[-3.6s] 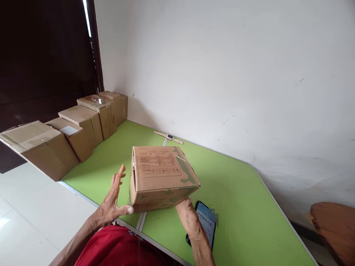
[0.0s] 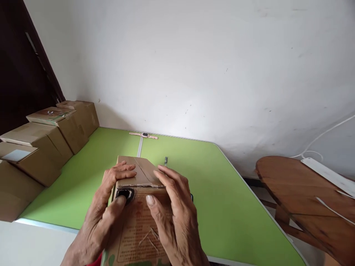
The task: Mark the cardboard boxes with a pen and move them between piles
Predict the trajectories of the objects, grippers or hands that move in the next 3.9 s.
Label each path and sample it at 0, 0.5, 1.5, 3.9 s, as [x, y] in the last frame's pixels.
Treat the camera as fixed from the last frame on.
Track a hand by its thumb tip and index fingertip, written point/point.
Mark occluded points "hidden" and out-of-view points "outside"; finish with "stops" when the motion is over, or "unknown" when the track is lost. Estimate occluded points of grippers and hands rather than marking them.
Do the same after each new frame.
cardboard box with green print: [139, 214] [144, 207] [141, 199] [142, 204]
black and clear pen: [166, 161] [166, 161] [179, 156] hidden
left hand: [123, 190]/[134, 175] [130, 184]/[129, 161] [122, 177]/[133, 171] [124, 187]/[124, 160]
right hand: [151, 196]/[155, 170] [161, 176]/[164, 153] [174, 158]/[177, 169] unknown

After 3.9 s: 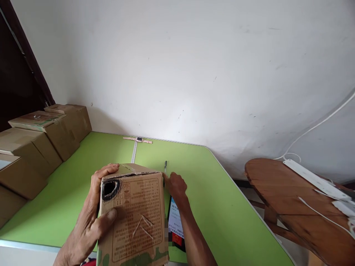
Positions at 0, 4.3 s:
cardboard box with green print: [134, 218] [249, 174]
left hand: [115, 200]/[116, 170] [230, 165]/[215, 142]

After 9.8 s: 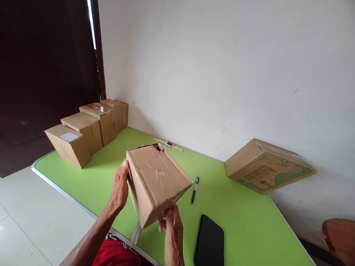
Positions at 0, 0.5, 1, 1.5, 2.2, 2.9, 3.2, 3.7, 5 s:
plain taped cardboard box with torn corner: [157, 183] [177, 219] [179, 224] [187, 228] [194, 230] [183, 225] [185, 226] [183, 224] [175, 224]
black and clear pen: [195, 190] [195, 190] [195, 190] [195, 190] [195, 190] outside [263, 256] [260, 250] [197, 189]
left hand: [128, 162]/[139, 167] [163, 194]/[157, 173] [177, 197]/[173, 183] [187, 199]/[173, 187] [191, 204]/[184, 194] [180, 194]/[181, 184] [181, 194]/[182, 191] [178, 193]/[179, 188] [173, 192]/[170, 183]

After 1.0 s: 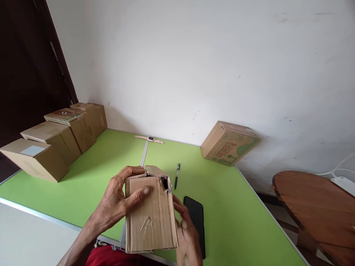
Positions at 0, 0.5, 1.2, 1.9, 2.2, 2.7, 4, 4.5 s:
black and clear pen: [177, 176] [177, 176] [177, 176] [246, 224] [222, 215] [218, 211] [168, 174] [168, 174]
black smartphone: [195, 223] [195, 223] [195, 223] [195, 223] hidden hidden [188, 219] [189, 223]
left hand: [149, 186]/[147, 175] [159, 186]/[148, 178] [163, 189]/[158, 182] [152, 183]/[154, 174] [154, 183]/[155, 180] [152, 183]/[153, 178] [147, 183]/[145, 176] [145, 184]/[145, 177]
right hand: [183, 217]/[171, 202] [169, 201]/[166, 193] [183, 172]/[187, 186] [200, 195]/[197, 192] [178, 189]/[175, 186] [174, 191]/[171, 190] [183, 227]/[197, 229] unknown

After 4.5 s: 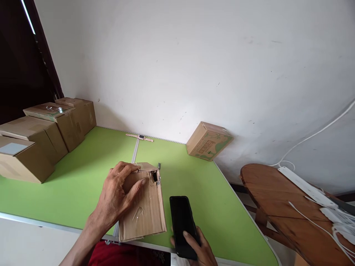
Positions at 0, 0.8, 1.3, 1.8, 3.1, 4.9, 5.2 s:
plain taped cardboard box with torn corner: [143, 205] [136, 209] [136, 208] [145, 208] [164, 201] [212, 151] hidden
black smartphone: [178, 209] [180, 212] [180, 212] [188, 211] hidden [173, 193] hidden
left hand: [142, 179]/[141, 173] [143, 180]/[143, 175] [143, 181]/[142, 174] [142, 180]/[139, 173] [138, 181]/[145, 171] [186, 173]/[176, 153] [77, 157]/[75, 153]

